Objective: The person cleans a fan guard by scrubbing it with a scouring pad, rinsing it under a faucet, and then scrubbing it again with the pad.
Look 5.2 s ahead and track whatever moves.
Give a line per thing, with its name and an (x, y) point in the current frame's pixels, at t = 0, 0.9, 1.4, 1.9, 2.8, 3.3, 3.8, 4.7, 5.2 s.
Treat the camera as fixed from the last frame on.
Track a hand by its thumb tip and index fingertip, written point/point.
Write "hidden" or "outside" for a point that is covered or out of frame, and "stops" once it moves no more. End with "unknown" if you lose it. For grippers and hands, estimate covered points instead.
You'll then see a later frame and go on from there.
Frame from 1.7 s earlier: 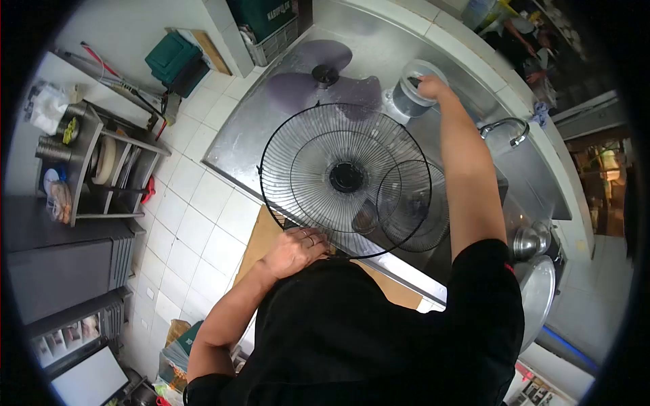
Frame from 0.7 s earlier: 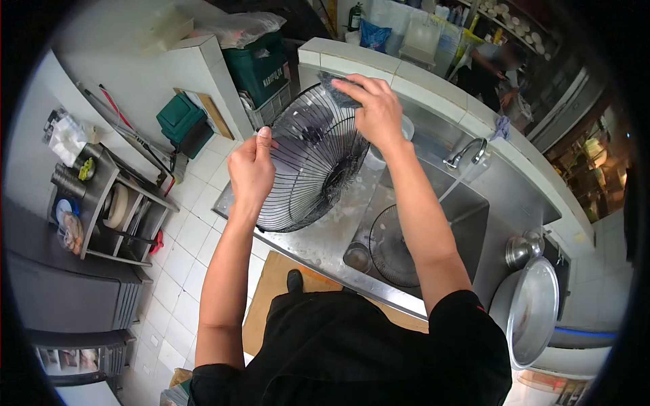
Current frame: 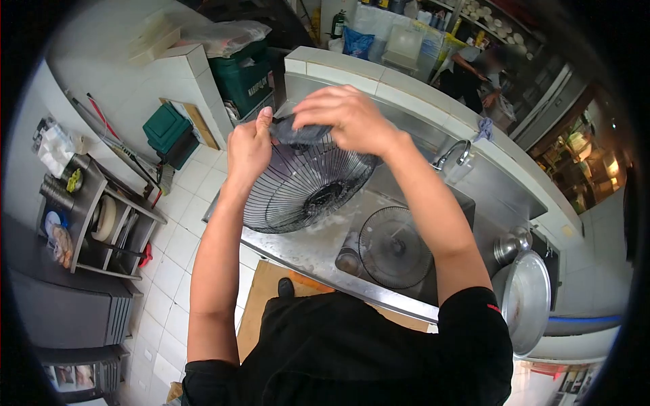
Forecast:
black wire fan guard: (308, 183) (315, 167) (311, 170) (303, 165) (304, 163) (280, 166) (275, 164) (298, 159) (296, 171)
dark gray scouring pad: (298, 131) (346, 108) (317, 117) (339, 109) (348, 111) (373, 127) (364, 123) (380, 110) (320, 118)
left hand: (268, 104)/(267, 138) (275, 92)/(288, 131) (289, 109)/(279, 134) (265, 112)/(260, 136) (239, 131)/(239, 157) (202, 178)/(211, 195) (199, 177)/(191, 169) (272, 115)/(256, 120) (289, 101)/(274, 124)
right hand: (339, 121)/(304, 122) (375, 111)/(346, 101) (358, 131)/(330, 111) (364, 127)/(346, 105) (370, 129)/(354, 105) (370, 135)/(371, 124) (362, 132)/(359, 118) (381, 118)/(385, 107) (355, 136)/(338, 106)

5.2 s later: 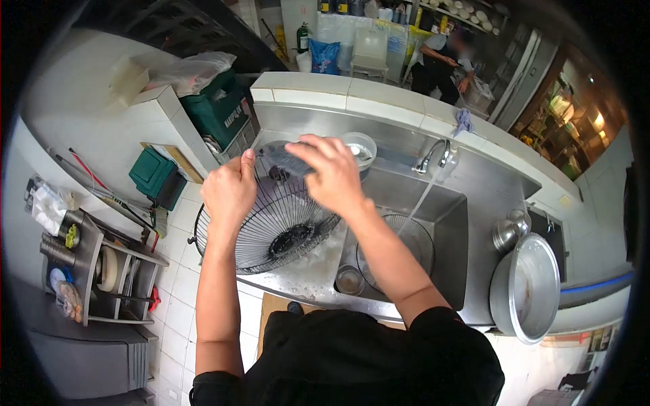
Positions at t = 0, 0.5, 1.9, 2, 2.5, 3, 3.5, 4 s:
black wire fan guard: (272, 215) (269, 219) (254, 209) (252, 208) (256, 204) (258, 201) (260, 201) (272, 212)
dark gray scouring pad: (284, 158) (328, 160) (273, 223) (278, 219) (265, 169) (270, 165) (286, 184) (288, 142)
left hand: (251, 148)/(243, 171) (236, 161)/(232, 182) (209, 154)/(210, 174) (205, 151)/(206, 171) (217, 145)/(216, 166) (221, 142)/(217, 162) (208, 150)/(207, 173) (207, 172)/(210, 196)
right hand: (324, 169)/(300, 144) (349, 173)/(331, 150) (283, 231)/(267, 212) (287, 226)/(269, 208) (281, 187)/(266, 161) (287, 183)/(275, 154) (297, 203)/(290, 176) (308, 154)/(291, 132)

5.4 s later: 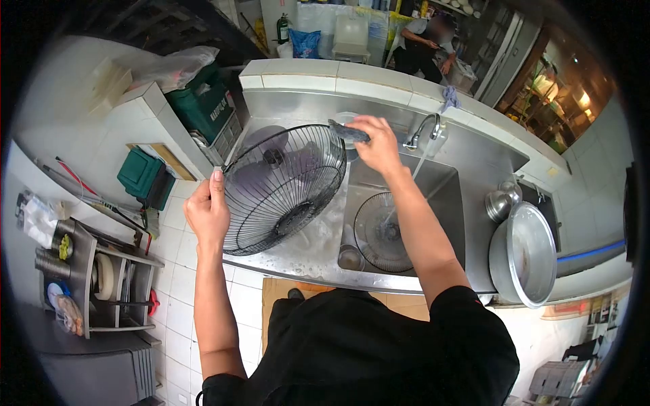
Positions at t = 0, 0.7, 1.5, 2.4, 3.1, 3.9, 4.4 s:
black wire fan guard: (282, 189) (274, 180) (275, 172) (286, 174) (291, 182) stops
dark gray scouring pad: (347, 133) (366, 148) (321, 91) (306, 118) (320, 117) (349, 119) (312, 115)
left hand: (215, 170)/(217, 194) (186, 183)/(198, 205) (204, 165)/(208, 186) (248, 137)/(248, 162) (249, 146)/(261, 158) (253, 145)/(245, 172) (243, 150)/(236, 178)
right hand: (360, 140)/(349, 123) (374, 150)/(357, 139) (325, 90)/(321, 93) (324, 127)/(301, 115) (343, 127)/(323, 112) (357, 128)/(346, 111) (333, 124)/(314, 108)

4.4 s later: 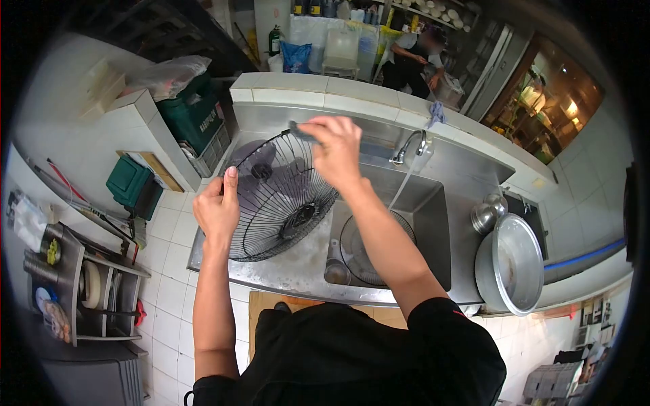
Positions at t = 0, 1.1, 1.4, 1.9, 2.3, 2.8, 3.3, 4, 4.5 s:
black wire fan guard: (277, 197) (268, 198) (260, 199) (277, 203) (273, 200) (273, 201) (271, 200) (272, 193) (262, 195)
dark gray scouring pad: (302, 133) (336, 143) (326, 148) (288, 136) (320, 134) (292, 144) (364, 175) (372, 268) (360, 239)
left hand: (233, 166)/(225, 193) (206, 189)/(208, 213) (205, 188)/(202, 197) (237, 162)/(225, 193) (232, 163)/(222, 194) (239, 159)/(224, 192) (228, 165)/(218, 196) (203, 172)/(204, 188) (193, 173)/(194, 183)
right hand: (321, 142)/(303, 126) (341, 150)/(333, 133) (329, 157)/(320, 141) (305, 142)/(286, 126) (331, 142)/(318, 128) (310, 152)/(290, 140) (314, 145)/(302, 140) (376, 263)/(376, 267) (355, 241)/(366, 237)

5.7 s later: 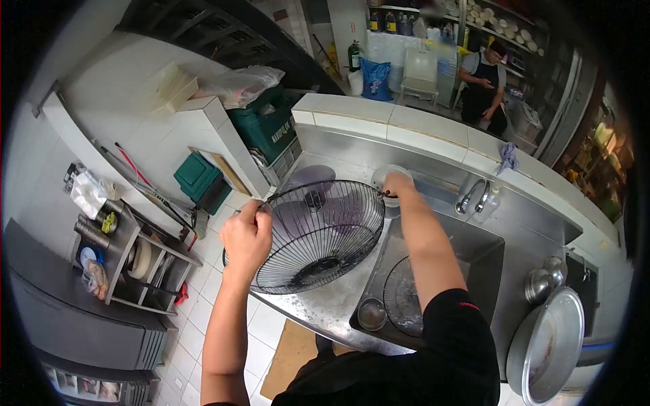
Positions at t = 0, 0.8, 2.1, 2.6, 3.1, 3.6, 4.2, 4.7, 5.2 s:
black wire fan guard: (313, 236) (295, 244) (297, 252) (292, 249) (294, 248) (293, 253) (288, 248) (288, 253) (288, 246)
dark gray scouring pad: (389, 193) (360, 187) (317, 201) (366, 195) (336, 197) (306, 209) (340, 195) (280, 212) (340, 191)
left hand: (259, 209)/(261, 206) (266, 191)/(270, 177) (277, 198)/(281, 189) (263, 202)/(268, 189) (263, 202)/(266, 187) (267, 203)/(272, 190) (253, 205)/(258, 193) (258, 207)/(262, 193) (245, 210)/(249, 196)
right hand: (388, 183)/(388, 179) (358, 177)/(359, 166) (339, 203)/(326, 177) (376, 201)/(367, 177) (353, 204)/(339, 176) (332, 209)/(314, 183) (351, 196)/(344, 174) (309, 208)/(288, 187) (353, 192)/(344, 170)

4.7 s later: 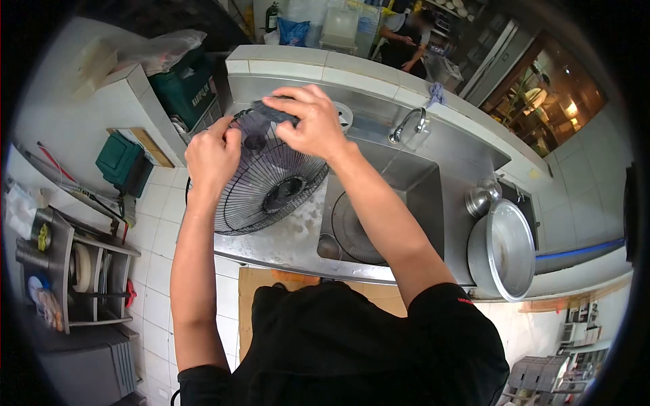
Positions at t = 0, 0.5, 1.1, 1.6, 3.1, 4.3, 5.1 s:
black wire fan guard: (264, 173) (262, 166) (261, 163) (256, 163) (250, 181) (250, 160) (251, 157)
dark gray scouring pad: (274, 113) (313, 104) (284, 100) (301, 99) (240, 134) (282, 162) (276, 173)
left hand: (231, 127)/(231, 116) (215, 134)/(215, 123) (205, 145)/(206, 136) (187, 160)/(190, 147) (217, 132)/(221, 122) (220, 107)/(223, 109) (221, 94)/(215, 104)
right hand: (288, 119)/(269, 99) (317, 110)/(309, 91) (290, 107)/(277, 87) (308, 106)/(297, 89) (256, 134)/(233, 120) (278, 173)/(269, 149) (268, 179)/(262, 159)

